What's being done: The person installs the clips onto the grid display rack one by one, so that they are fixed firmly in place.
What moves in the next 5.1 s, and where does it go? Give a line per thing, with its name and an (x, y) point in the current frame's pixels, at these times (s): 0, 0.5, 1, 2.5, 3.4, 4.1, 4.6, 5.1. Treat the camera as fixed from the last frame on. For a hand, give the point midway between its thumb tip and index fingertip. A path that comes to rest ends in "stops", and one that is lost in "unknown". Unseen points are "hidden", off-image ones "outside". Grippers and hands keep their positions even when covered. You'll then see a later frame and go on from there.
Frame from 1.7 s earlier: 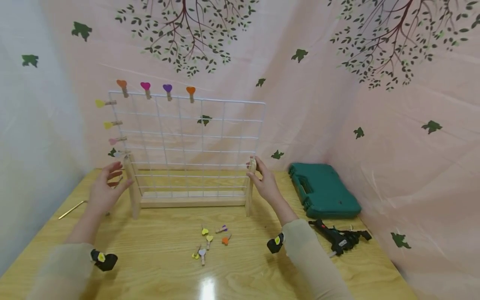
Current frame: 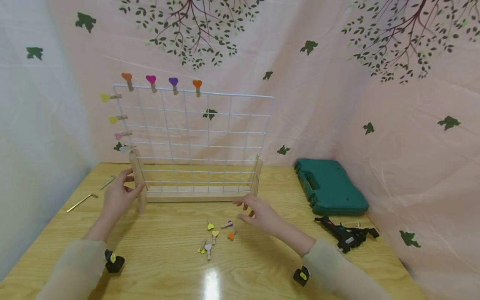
orange heart clip: (232, 236) (231, 236) (231, 240) (223, 87) stops
purple heart clip: (228, 224) (228, 224) (228, 224) (228, 224) (228, 224) (228, 225) (228, 225) (234, 198)
right hand: (236, 209) (231, 235) (229, 242) (222, 79) (217, 148) (228, 226) (230, 226) (232, 198)

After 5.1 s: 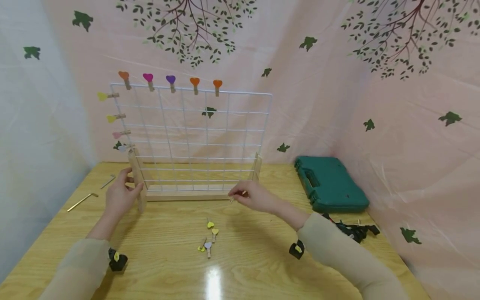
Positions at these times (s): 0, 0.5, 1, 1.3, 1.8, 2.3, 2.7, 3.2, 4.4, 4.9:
purple heart clip: (233, 197) (250, 120) (247, 81) (242, 85) stops
yellow heart clip: (210, 224) (210, 224) (210, 224) (210, 224) (210, 224) (210, 224) (210, 224) (209, 225) (223, 202) (242, 149)
right hand: (232, 196) (250, 115) (246, 73) (242, 76) (241, 76) (229, 126) (213, 201) (208, 226) (219, 206) (244, 142)

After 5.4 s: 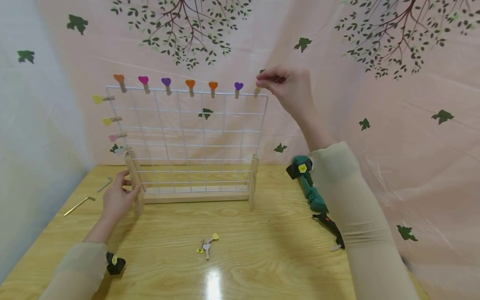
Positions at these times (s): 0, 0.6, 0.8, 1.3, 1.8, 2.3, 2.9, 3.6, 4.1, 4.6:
yellow heart clip: (214, 238) (214, 238) (214, 238) (214, 238) (214, 238) (213, 238) (237, 182) (278, 117) (274, 108) (271, 109)
right hand: (258, 81) (253, 82) (251, 83) (219, 168) (209, 232) (214, 238) (239, 182) (282, 111) (281, 104) (278, 104)

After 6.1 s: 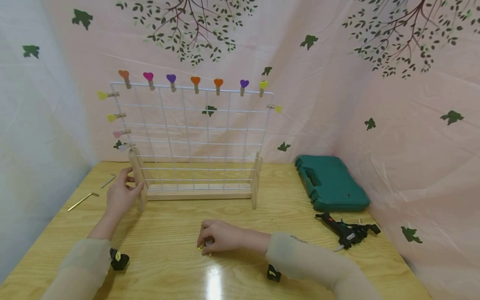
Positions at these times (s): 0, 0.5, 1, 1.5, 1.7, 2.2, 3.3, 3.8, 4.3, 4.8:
yellow heart clip: (201, 247) (203, 242) (222, 205) (267, 153) (279, 136) (273, 125) stops
white heart clip: (210, 251) (210, 251) (210, 251) (210, 251) (210, 251) (210, 251) (210, 251) (210, 251) (218, 255) (235, 211)
right hand: (200, 251) (201, 242) (220, 207) (271, 151) (284, 137) (278, 127) (230, 201) (217, 255) (217, 257) (234, 211)

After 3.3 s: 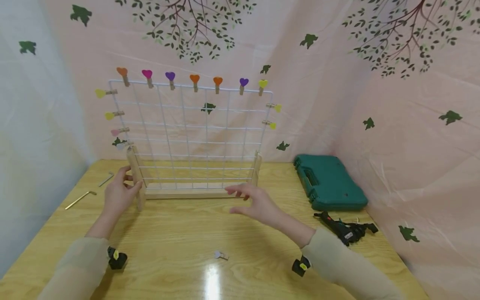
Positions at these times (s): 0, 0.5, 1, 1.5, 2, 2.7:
white heart clip: (221, 255) (221, 255) (217, 253) (235, 209) (263, 163) (268, 142)
right hand: (229, 199) (216, 254) (216, 255) (233, 210) (265, 164) (272, 142)

